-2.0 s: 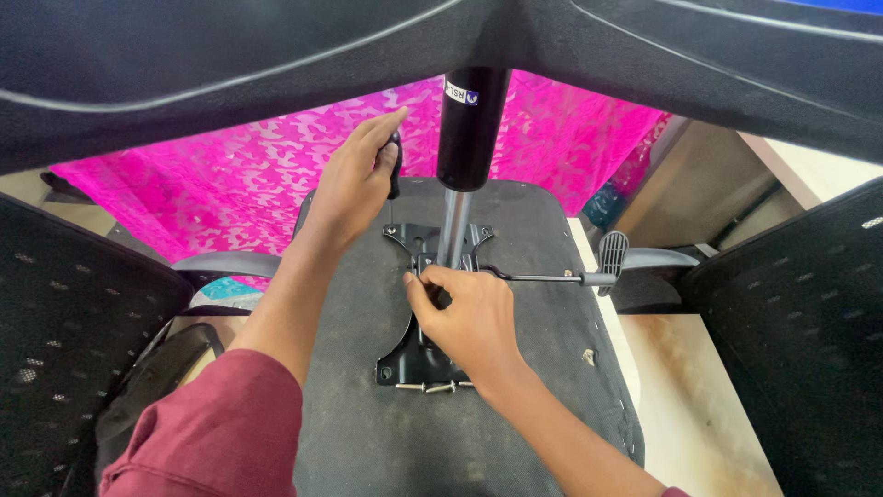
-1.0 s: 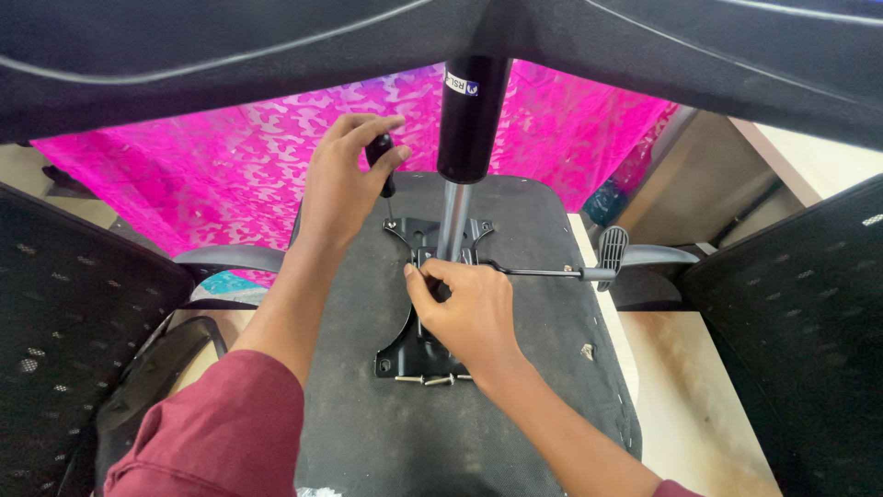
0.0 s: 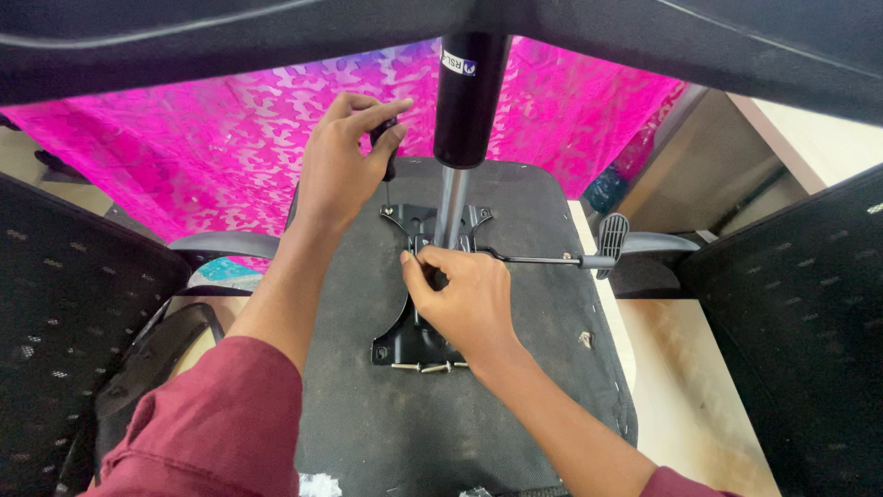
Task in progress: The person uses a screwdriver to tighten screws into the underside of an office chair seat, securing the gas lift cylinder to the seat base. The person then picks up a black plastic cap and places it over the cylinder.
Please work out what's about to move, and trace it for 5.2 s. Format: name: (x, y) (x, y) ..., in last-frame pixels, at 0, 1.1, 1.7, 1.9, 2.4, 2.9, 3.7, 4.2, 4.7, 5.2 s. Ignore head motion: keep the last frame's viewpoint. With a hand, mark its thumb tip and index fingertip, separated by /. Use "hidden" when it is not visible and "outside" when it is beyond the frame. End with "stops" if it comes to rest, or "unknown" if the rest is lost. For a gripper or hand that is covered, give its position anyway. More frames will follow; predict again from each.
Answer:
left hand: (403, 132)/(406, 100) (399, 136)/(407, 111) (390, 117)/(393, 81) (392, 128)/(393, 112) (391, 117)/(384, 89) (396, 100)/(402, 66) (398, 109)/(403, 72) (407, 130)/(404, 93) (397, 111)/(405, 64) (403, 105)/(412, 60)

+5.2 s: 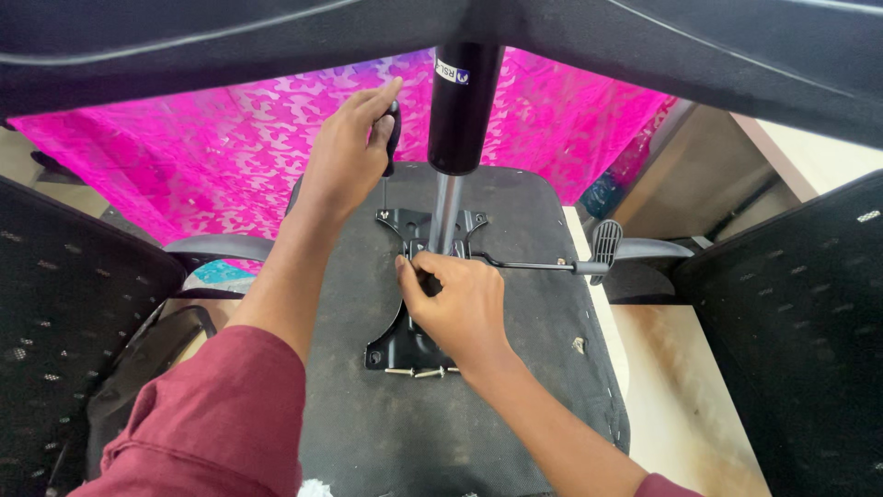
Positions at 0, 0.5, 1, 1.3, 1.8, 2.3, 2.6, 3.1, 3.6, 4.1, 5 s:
left hand: (399, 111)/(408, 67) (392, 122)/(400, 95) (393, 124)/(389, 97) (396, 119)/(399, 89) (368, 115)/(377, 74) (385, 118)/(391, 80) (374, 110)/(378, 67) (393, 129)/(394, 98) (384, 119)/(378, 88) (382, 99)/(383, 63) (388, 134)/(390, 110)

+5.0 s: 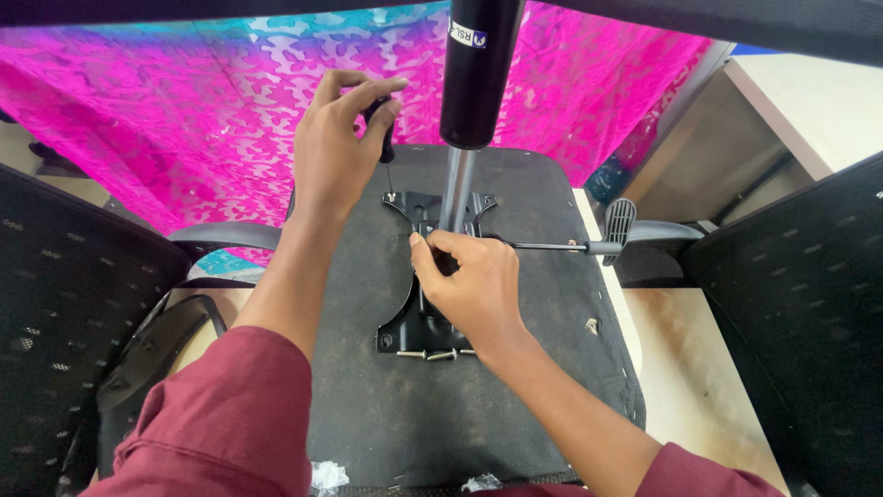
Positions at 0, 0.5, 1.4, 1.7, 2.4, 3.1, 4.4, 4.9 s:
left hand: (392, 111)/(394, 86) (399, 90)/(393, 47) (398, 94)/(401, 63) (397, 85)/(405, 46) (400, 81)/(409, 36) (398, 74)/(389, 27) (398, 101)/(392, 74) (404, 79)/(388, 46)

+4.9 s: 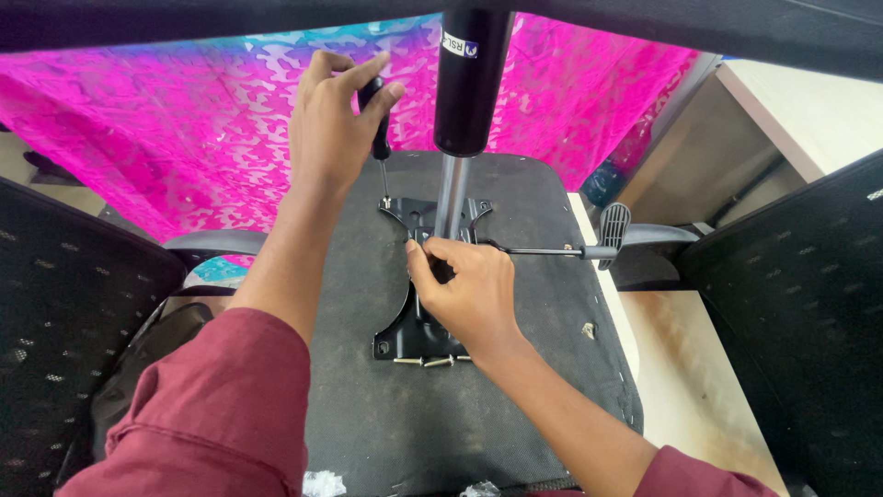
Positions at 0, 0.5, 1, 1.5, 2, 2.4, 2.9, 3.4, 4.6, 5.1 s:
left hand: (397, 86)/(382, 53) (395, 77)/(397, 39) (400, 105)/(390, 79) (399, 77)/(396, 24) (391, 87)/(387, 56) (396, 96)/(390, 72) (396, 74)/(393, 26) (382, 78)/(389, 25) (400, 81)/(402, 58) (400, 83)/(392, 62)

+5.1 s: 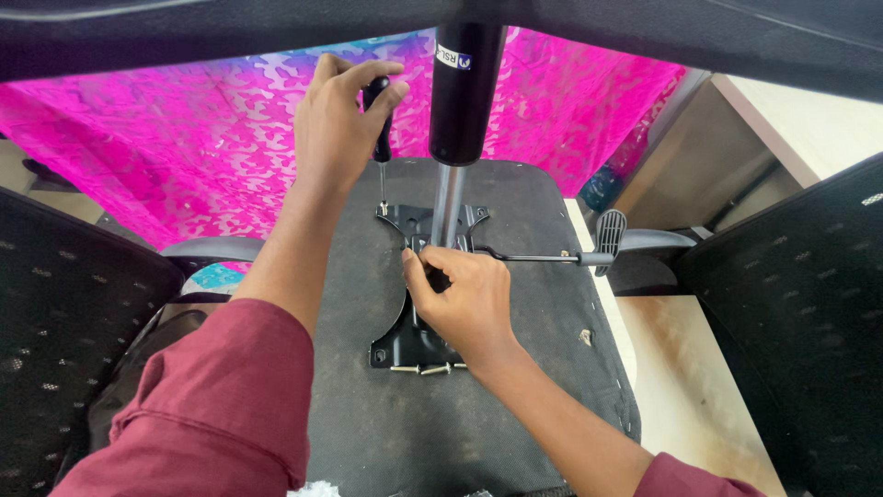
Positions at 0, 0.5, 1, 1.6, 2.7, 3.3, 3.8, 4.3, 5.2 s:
left hand: (398, 92)/(390, 71) (394, 81)/(398, 46) (398, 91)/(397, 71) (384, 71)/(393, 40) (384, 76)/(386, 57) (394, 98)/(394, 78) (390, 90)/(382, 67) (389, 72)/(393, 34) (389, 90)/(386, 73)

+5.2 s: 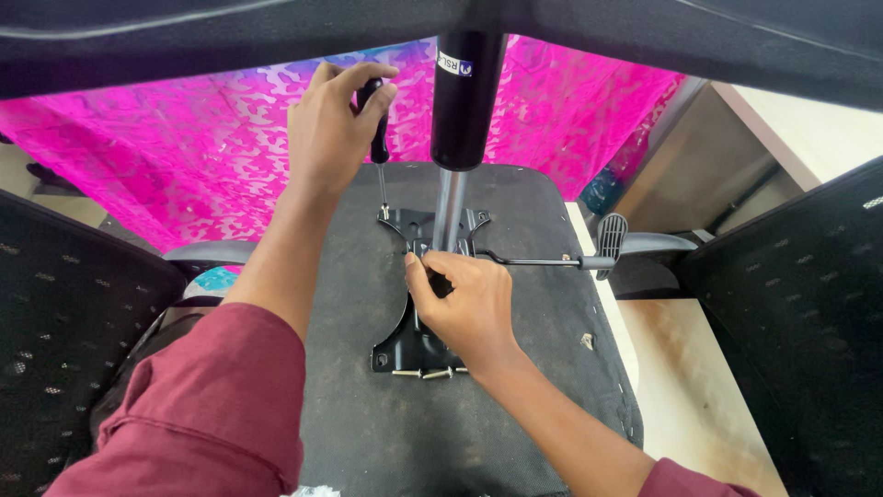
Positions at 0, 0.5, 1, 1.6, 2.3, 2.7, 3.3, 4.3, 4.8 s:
black-handled screwdriver: (378, 142) (377, 143) (376, 142) (379, 142) (375, 143) (378, 141) (381, 139) (376, 136) (379, 205)
left hand: (388, 96)/(384, 79) (390, 89)/(381, 62) (376, 87)/(383, 41) (393, 96)/(382, 67) (389, 97)/(381, 76) (391, 96)/(385, 66) (393, 95)/(392, 63) (385, 92)/(376, 57) (398, 129)/(399, 116)

